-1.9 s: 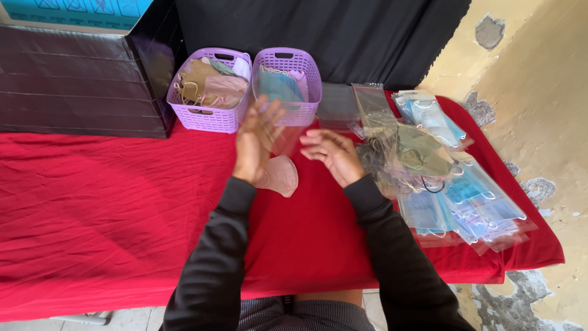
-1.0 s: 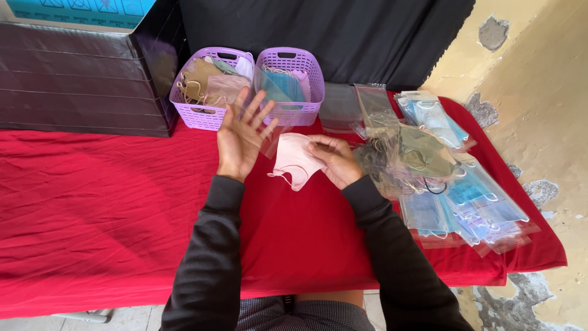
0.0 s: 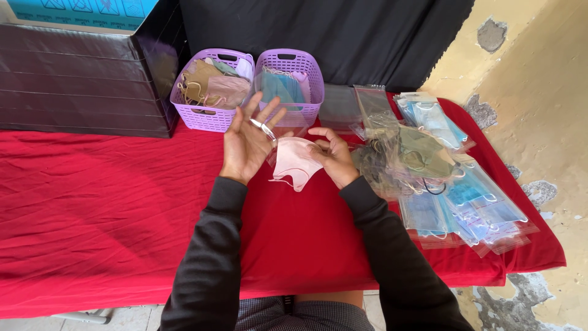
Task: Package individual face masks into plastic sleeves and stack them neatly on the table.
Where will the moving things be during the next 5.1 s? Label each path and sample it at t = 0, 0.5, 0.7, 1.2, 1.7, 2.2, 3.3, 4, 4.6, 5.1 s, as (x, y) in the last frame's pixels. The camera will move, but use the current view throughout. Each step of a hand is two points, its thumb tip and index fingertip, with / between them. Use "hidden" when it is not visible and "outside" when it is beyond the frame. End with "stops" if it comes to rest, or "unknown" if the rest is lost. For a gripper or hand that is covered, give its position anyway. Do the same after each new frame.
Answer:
pink folded face mask: (296, 161) (300, 158) (301, 160) (301, 158) (300, 149) (304, 150) (306, 141) (305, 139) (310, 139) (286, 125)
clear plastic sleeve: (277, 127) (296, 129) (297, 127) (292, 126) (288, 117) (292, 128) (297, 124) (302, 129) (304, 127) (285, 120)
left hand: (238, 105)/(260, 93) (284, 131)/(294, 109) (284, 128)/(298, 110) (274, 123)/(287, 106) (288, 130)/(292, 113) (292, 132)/(300, 121) (297, 138)/(304, 115) (282, 125)/(296, 110) (296, 135)/(302, 114) (270, 124)/(272, 104)
right hand: (307, 149)/(311, 130) (312, 145)/(326, 126) (311, 144)/(324, 122) (310, 143)/(312, 140) (307, 145)/(309, 141) (311, 141)/(317, 147) (318, 135)/(322, 146) (307, 139)/(313, 140) (302, 139)/(309, 139) (304, 154)/(300, 134)

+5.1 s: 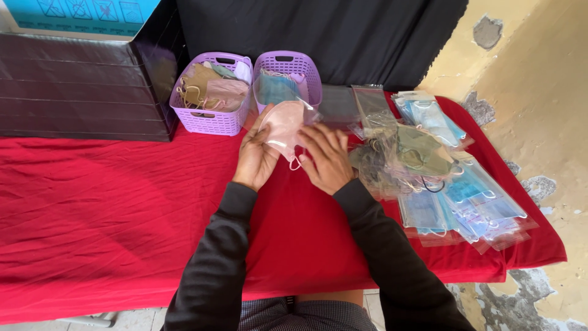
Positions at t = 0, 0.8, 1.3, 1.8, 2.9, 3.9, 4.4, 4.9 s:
pink folded face mask: (283, 126) (277, 125) (282, 125) (278, 127) (268, 120) (284, 118) (282, 122) (288, 127)
left hand: (268, 125)/(270, 105) (254, 115)/(279, 111) (268, 124)/(280, 123) (263, 120)/(279, 116) (248, 118)/(267, 113) (265, 116)/(283, 118) (269, 118)/(288, 112) (283, 122)/(296, 124)
right hand: (302, 155)/(297, 135) (283, 171)/(273, 141) (280, 166)/(272, 139) (278, 166)/(268, 140) (287, 166)/(277, 146) (287, 162)/(278, 133) (286, 163)/(279, 128) (294, 157)/(285, 127)

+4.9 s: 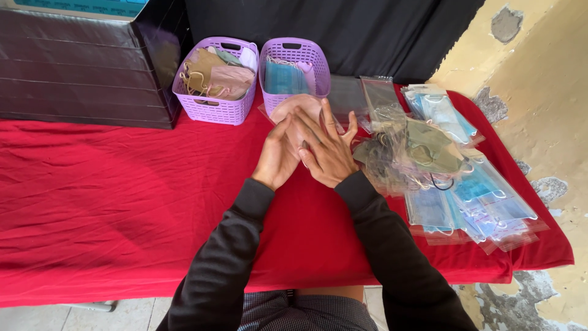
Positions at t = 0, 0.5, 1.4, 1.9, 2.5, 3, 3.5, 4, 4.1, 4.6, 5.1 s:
pink folded face mask: (296, 116) (276, 107) (282, 101) (277, 105) (281, 101) (280, 104) (277, 107) (298, 114) (304, 114) (309, 115) (427, 83)
clear plastic sleeve: (299, 113) (281, 105) (289, 102) (285, 106) (289, 103) (287, 107) (285, 110) (304, 118) (311, 118) (317, 115) (433, 83)
left hand: (291, 111)/(304, 113) (260, 106)/(281, 100) (289, 114)/(298, 118) (278, 106)/(289, 102) (279, 103)/(301, 104) (274, 105)/(304, 104) (276, 110)/(298, 107) (294, 122)/(298, 117) (294, 118)/(292, 110) (286, 114)/(285, 112) (264, 116)/(269, 109)
right hand: (300, 148)/(292, 116) (298, 158)/(287, 133) (297, 156)/(293, 122) (293, 161)/(291, 127) (293, 161)/(293, 128) (289, 167)/(287, 146) (330, 144)/(308, 140) (326, 131)/(328, 127) (335, 124)/(337, 124) (338, 121)/(338, 118) (462, 110)/(460, 105)

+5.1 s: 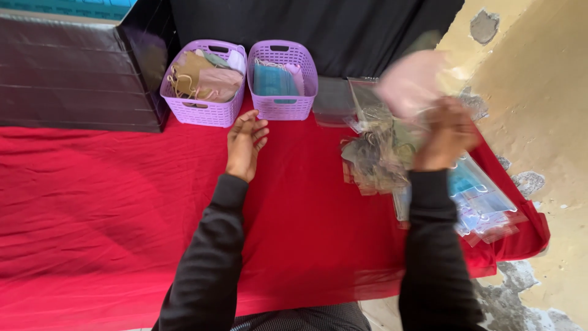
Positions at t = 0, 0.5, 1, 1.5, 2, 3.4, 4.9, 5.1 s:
pink folded face mask: (411, 85) (414, 105) (417, 125) (419, 142) stops
clear plastic sleeve: (416, 85) (426, 156) (423, 151) (421, 142) stops
clear plastic sleeve: hidden hidden hidden (324, 101) (326, 101) (272, 138) (278, 162) (278, 162)
left hand: (253, 119)/(257, 113) (258, 124)/(261, 117) (268, 144)/(271, 141) (263, 143)/(267, 143) (264, 142)/(268, 144) (266, 126)/(264, 125) (208, 93)/(199, 95) (204, 95)/(200, 97)
right hand: (445, 109)/(442, 105) (403, 164)/(413, 137) (403, 142)/(407, 127) (320, 124)/(322, 108) (321, 126)/(323, 115) (296, 133)/(290, 125) (301, 139)/(310, 125) (307, 132)/(311, 122)

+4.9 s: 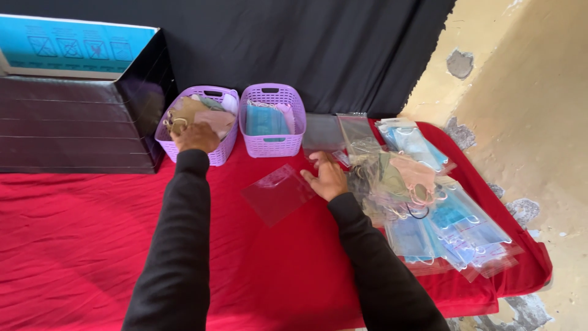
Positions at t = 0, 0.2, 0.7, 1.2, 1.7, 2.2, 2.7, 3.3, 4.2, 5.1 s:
pink folded face mask: (214, 121) (216, 121) (267, 133) (292, 159) (309, 149) (303, 162) (316, 156) (315, 149) (302, 163) (298, 156)
clear plastic sleeve: (278, 194) (278, 194) (278, 194) (278, 194) (285, 191) (276, 187) (278, 178) (274, 159) (279, 163) (276, 151)
left hand: (214, 132)/(206, 134) (210, 134)/(206, 135) (274, 158)/(284, 147) (287, 162)/(275, 153) (288, 188)/(266, 174) (270, 188)/(271, 178) (259, 163)/(249, 137) (265, 157)/(267, 151) (276, 162)/(280, 157) (253, 149)/(256, 143)
right hand: (302, 173)/(310, 159) (308, 166)/(311, 156) (295, 154)/(284, 154) (291, 167)/(290, 166) (304, 158)/(307, 158) (305, 167)/(306, 165) (306, 162)/(309, 154) (310, 151)/(314, 148) (299, 169)/(301, 165) (303, 157)/(303, 157)

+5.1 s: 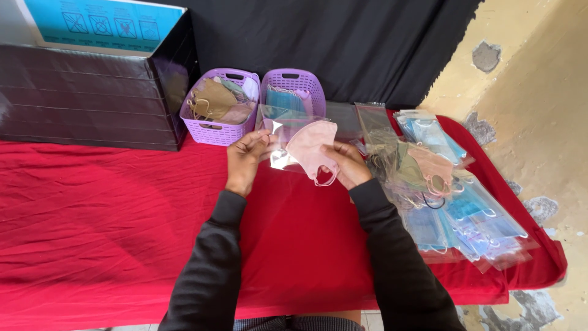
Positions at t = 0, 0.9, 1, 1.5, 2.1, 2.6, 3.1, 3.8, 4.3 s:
pink folded face mask: (312, 146) (310, 148) (307, 152) (303, 149) (301, 144) stops
clear plastic sleeve: (289, 141) (295, 133) (295, 134) (296, 133) (295, 133) (294, 138) (300, 140) (300, 145) (302, 146)
left hand: (267, 138)/(270, 131) (283, 146)/(286, 138) (287, 152)/(289, 144) (288, 144)/(293, 137) (290, 148)/(297, 144) (285, 144)/(290, 138) (289, 149)/(291, 140) (294, 152)/(293, 136) (296, 151)/(295, 135)
right hand: (317, 148)/(316, 148) (313, 146)/(322, 153) (311, 148)/(319, 153) (309, 150)/(312, 156) (310, 150)/(313, 157) (304, 156)/(311, 161) (307, 152)/(311, 157) (304, 154)/(309, 156) (299, 157)/(306, 160)

